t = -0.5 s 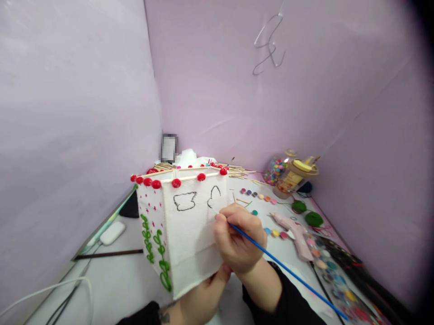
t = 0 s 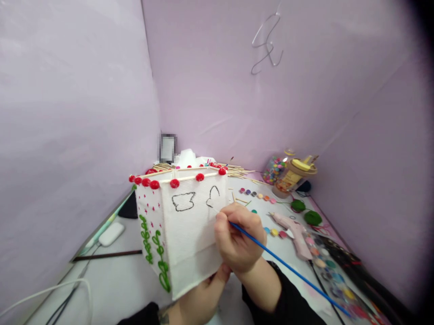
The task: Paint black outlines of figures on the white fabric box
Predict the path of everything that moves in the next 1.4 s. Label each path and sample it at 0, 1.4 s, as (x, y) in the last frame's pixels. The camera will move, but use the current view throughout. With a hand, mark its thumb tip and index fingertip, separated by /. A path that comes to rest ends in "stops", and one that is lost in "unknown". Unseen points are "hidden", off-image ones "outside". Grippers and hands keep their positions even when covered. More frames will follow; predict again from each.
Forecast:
thin blue paintbrush: (273, 255) (319, 231)
left hand: (225, 261)/(228, 241) (224, 260)/(234, 257)
right hand: (222, 214)/(225, 225) (261, 199)/(274, 208)

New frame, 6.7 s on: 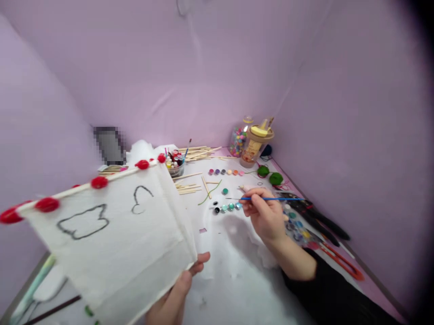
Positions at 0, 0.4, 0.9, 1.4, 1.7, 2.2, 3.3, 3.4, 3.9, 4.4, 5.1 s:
white fabric box with red decorations: (119, 244) (132, 247) (138, 245) (143, 245) stops
thin blue paintbrush: (266, 200) (265, 216) (223, 229) (232, 225) (231, 221) (230, 219) (227, 217) (227, 218) (229, 216) (230, 216) (232, 215)
left hand: (190, 265)/(201, 260) (184, 268)/(199, 254) (181, 265)/(199, 256) (184, 268)/(193, 252) (187, 268)/(193, 251) (188, 271)/(203, 261) (189, 269)/(201, 257) (189, 269)/(203, 256) (188, 268)/(195, 254) (188, 268)/(199, 253) (188, 269)/(201, 255)
right hand: (251, 192)/(245, 198) (208, 201)/(212, 206) (164, 213)/(161, 214) (166, 215)/(162, 222) (170, 212)/(162, 218) (167, 208)/(161, 217) (166, 207)/(160, 218) (165, 208)/(160, 217) (169, 206)/(163, 216) (170, 204)/(166, 218) (170, 204)/(166, 218)

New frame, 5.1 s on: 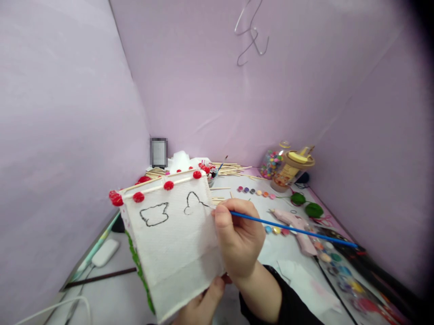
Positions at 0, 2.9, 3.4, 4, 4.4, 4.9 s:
thin blue paintbrush: (279, 226) (281, 237) (287, 245) (274, 235) stops
left hand: (213, 277)/(224, 270) (215, 276)/(222, 266) (216, 276)/(228, 272) (214, 276)/(217, 261) (215, 276)/(218, 259) (216, 276)/(222, 264)
right hand: (221, 205)/(217, 215) (218, 206)/(214, 218) (226, 215)/(227, 218) (219, 215)/(221, 224) (219, 213)/(221, 222) (222, 211)/(223, 222)

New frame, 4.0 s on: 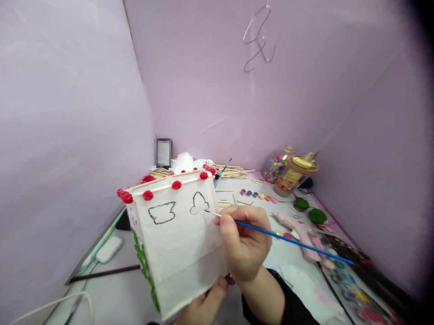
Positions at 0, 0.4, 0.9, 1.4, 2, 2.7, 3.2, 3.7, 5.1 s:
thin blue paintbrush: (279, 237) (277, 235) (279, 235) (295, 245) (283, 239) (279, 240) (281, 240) (281, 242) (291, 242)
left hand: (216, 277)/(219, 263) (217, 278)/(219, 261) (218, 277)/(224, 266) (219, 276)/(232, 274) (216, 276)/(219, 261) stops
right hand: (224, 215)/(227, 224) (225, 213)/(227, 222) (228, 211)/(229, 222) (237, 213)/(243, 211) (228, 217)/(234, 226) (227, 213)/(233, 220) (227, 211)/(231, 220) (228, 213)/(232, 226) (273, 232)/(270, 234)

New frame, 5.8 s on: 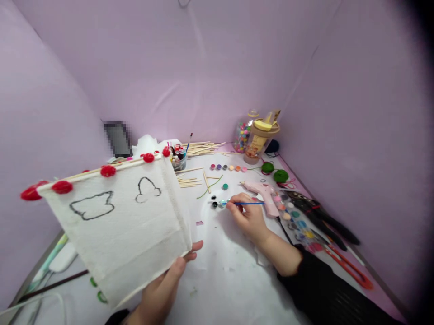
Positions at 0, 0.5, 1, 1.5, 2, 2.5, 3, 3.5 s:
white fabric box with red decorations: (122, 227) (119, 226) (120, 229) (121, 230) (119, 229) (119, 229) (137, 229) (138, 229)
thin blue paintbrush: (241, 203) (238, 205) (237, 203) (239, 202) (241, 203) (239, 204) (275, 194) (213, 221)
right hand: (229, 202)/(227, 206) (225, 203)/(222, 207) (225, 203)/(222, 207) (228, 202)/(226, 206) (229, 202)/(225, 205) (225, 203)/(222, 207) (256, 189)/(245, 184) (170, 213)/(166, 215)

